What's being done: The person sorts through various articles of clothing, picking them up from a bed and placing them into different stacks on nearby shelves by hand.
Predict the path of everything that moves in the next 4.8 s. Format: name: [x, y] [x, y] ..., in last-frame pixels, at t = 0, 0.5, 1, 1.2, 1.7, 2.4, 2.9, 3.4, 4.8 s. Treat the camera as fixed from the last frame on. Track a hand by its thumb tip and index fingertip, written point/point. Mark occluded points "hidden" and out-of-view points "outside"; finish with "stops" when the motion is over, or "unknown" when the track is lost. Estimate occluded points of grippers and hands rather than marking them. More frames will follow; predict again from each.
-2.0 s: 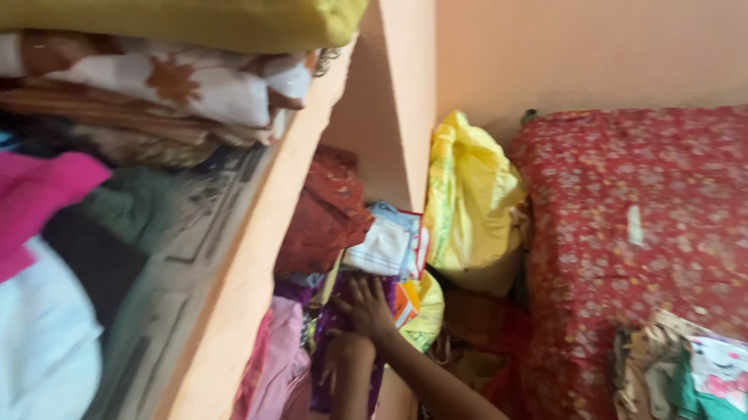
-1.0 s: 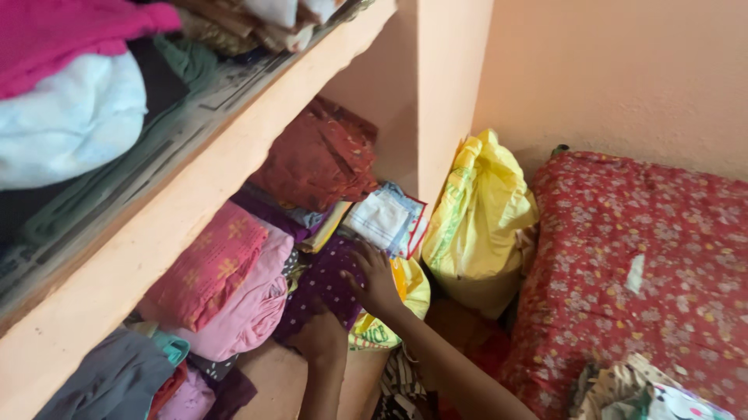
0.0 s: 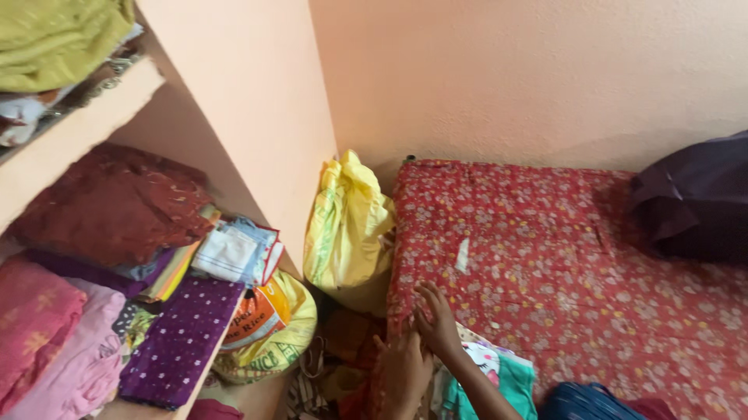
teal garment with cartoon print: [497, 385] [497, 385] [490, 411] [485, 409] [493, 399] [465, 372] [461, 369] [462, 373] [458, 380]
left hand: [429, 347]/[414, 316] [455, 381]/[443, 357] [472, 414]/[446, 377] [471, 412]/[450, 377] [471, 413]/[416, 369] [450, 392]/[414, 353] [450, 389]/[417, 363] [453, 386]/[423, 359] [456, 406]/[442, 371]
right hand: [416, 309]/[417, 288] [469, 347]/[476, 330] [484, 367]/[494, 346] [488, 373]/[493, 356] [507, 360]/[532, 352] [462, 344]/[485, 323] [461, 342]/[480, 310] [466, 337]/[465, 330] [454, 353]/[450, 345]

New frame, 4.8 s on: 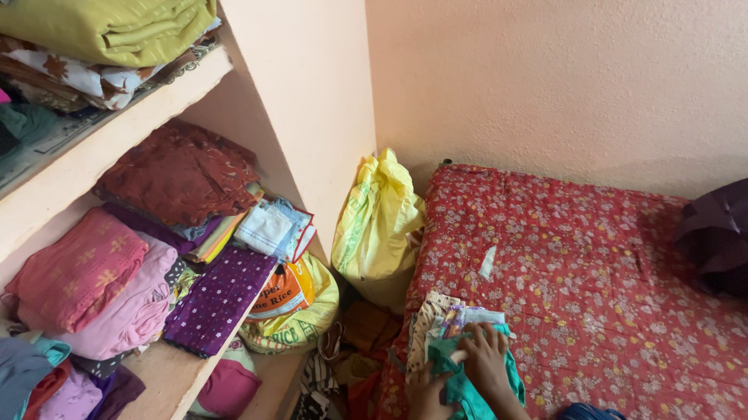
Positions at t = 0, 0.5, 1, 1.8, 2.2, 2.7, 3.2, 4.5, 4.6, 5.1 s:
teal garment with cartoon print: [465, 376] [458, 363] [415, 327] [254, 263] outside outside outside [3, 109] stops
left hand: [460, 404]/[451, 369] [462, 381]/[421, 337] [421, 359]/[406, 334] [248, 299]/[243, 284] outside outside outside [282, 263]/[269, 245] [323, 279]/[313, 264] [425, 340]/[418, 326]
right hand: [464, 352]/[461, 343] [477, 341]/[471, 335] [434, 310]/[426, 296] [230, 209]/[190, 193] outside outside outside [349, 285]/[351, 254] [390, 299]/[393, 272] [448, 356]/[452, 326]

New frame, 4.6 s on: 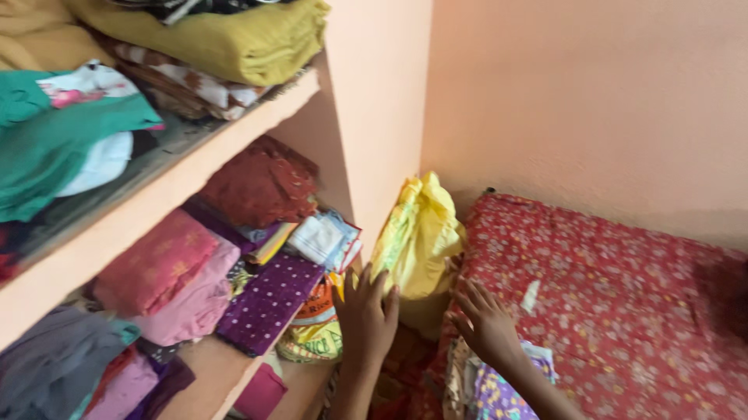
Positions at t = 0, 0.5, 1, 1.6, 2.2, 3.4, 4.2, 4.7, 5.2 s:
purple cartoon-print shorts: [505, 391] [505, 391] [527, 386] [529, 376] [498, 357] [444, 343] [226, 200] outside [44, 127]
left hand: [395, 289]/[384, 273] [478, 362]/[469, 346] [475, 382]/[463, 368] [474, 366]/[461, 352] [437, 346]/[430, 321] [396, 335]/[374, 325] [192, 237]/[132, 193] outside [10, 173]/outside
right hand: [450, 316]/[453, 290] [495, 381]/[500, 351] outside/[502, 383] [523, 374]/[512, 377] [541, 321]/[502, 333] [487, 316]/[489, 302] [322, 167]/[295, 138] [110, 34]/[79, 5] [137, 95]/[131, 96]

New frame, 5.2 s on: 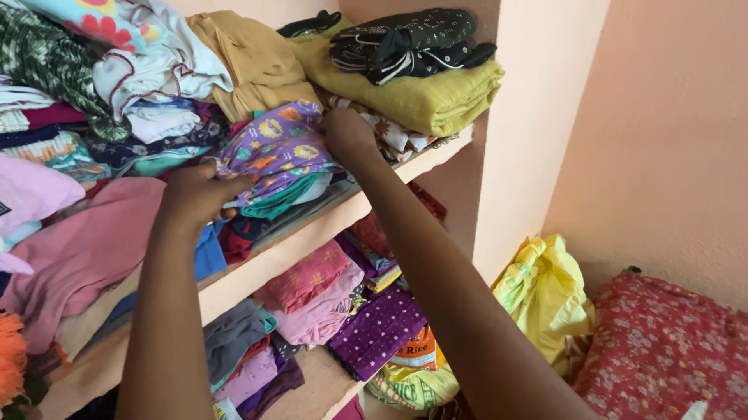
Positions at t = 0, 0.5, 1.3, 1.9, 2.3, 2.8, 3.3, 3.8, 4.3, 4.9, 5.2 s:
purple cartoon-print shorts: [273, 149] [273, 154] [304, 176] stops
maroon shorts with neon green waistband: outside outside outside outside outside outside outside outside outside [377, 271] [266, 161]
left hand: [253, 179]/[235, 185] [244, 174]/[219, 180] [484, 305]/[448, 271] outside/[571, 415] outside outside outside [485, 419]/outside [450, 401]/[455, 400] [274, 263]/[273, 251] [162, 142]/[169, 147]
right hand: [326, 129]/[320, 129] [328, 137]/[319, 131] [492, 304]/[483, 278] outside/[646, 415] outside outside outside/[633, 408] outside/[599, 412] [585, 380]/[599, 373] [457, 191]/[462, 194] [348, 73]/[363, 84]

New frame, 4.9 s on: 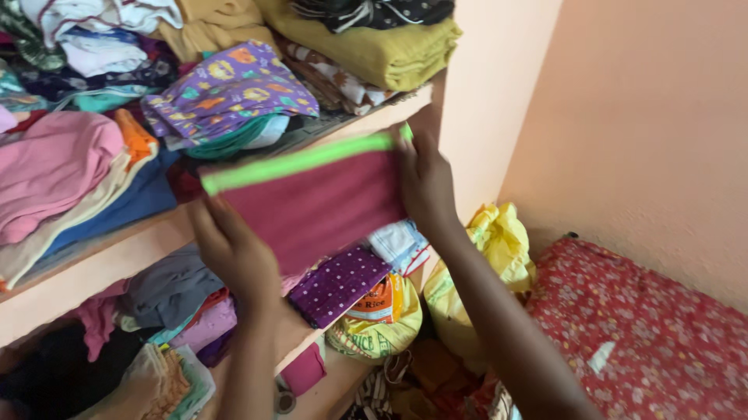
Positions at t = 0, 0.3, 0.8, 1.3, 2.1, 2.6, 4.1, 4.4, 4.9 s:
maroon shorts with neon green waistband: [313, 204] [208, 97] [208, 78] [213, 95] [228, 92] stops
left hand: [217, 202]/[218, 192] [94, 70]/[103, 77] [115, 61]/[112, 67] [133, 81]/[121, 85] [147, 95]/[148, 109] [387, 264]/[372, 241] outside/[522, 408] stops
right hand: [403, 143]/[408, 148] [299, 15]/[316, 30] [279, 15]/[294, 22] [264, 39]/[283, 26] [328, 140]/[330, 106] [522, 293]/[538, 278] outside/[565, 401] outside/[567, 400] [566, 417]/[567, 409]

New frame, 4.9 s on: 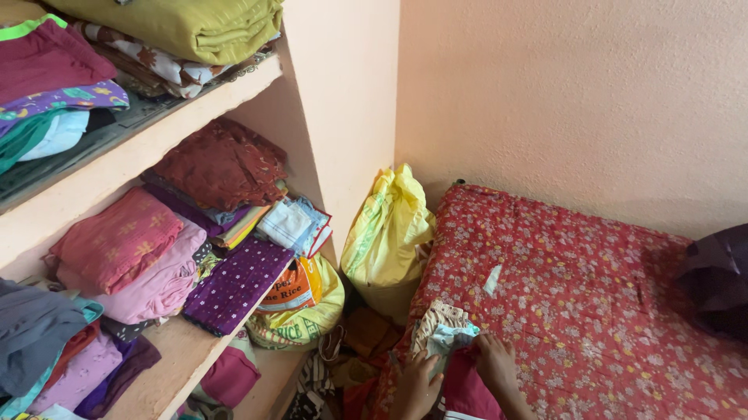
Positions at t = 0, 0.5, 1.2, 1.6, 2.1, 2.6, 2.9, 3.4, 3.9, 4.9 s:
maroon garment with white stripes: [470, 385] [464, 381] [404, 342] [374, 332] [318, 319] [226, 296] [108, 278] outside outside outside
left hand: [442, 376]/[436, 358] [443, 379]/[427, 346] [409, 357]/[376, 320] [377, 353]/[363, 336] [307, 334]/[311, 336] [244, 332]/[221, 327] [165, 329]/[150, 324] outside outside outside
right hand: [474, 351]/[474, 344] [459, 349]/[454, 334] [409, 320]/[402, 307] [377, 305]/[368, 293] [326, 271]/[318, 258] [245, 247]/[237, 229] [118, 228]/[92, 204] outside outside outside

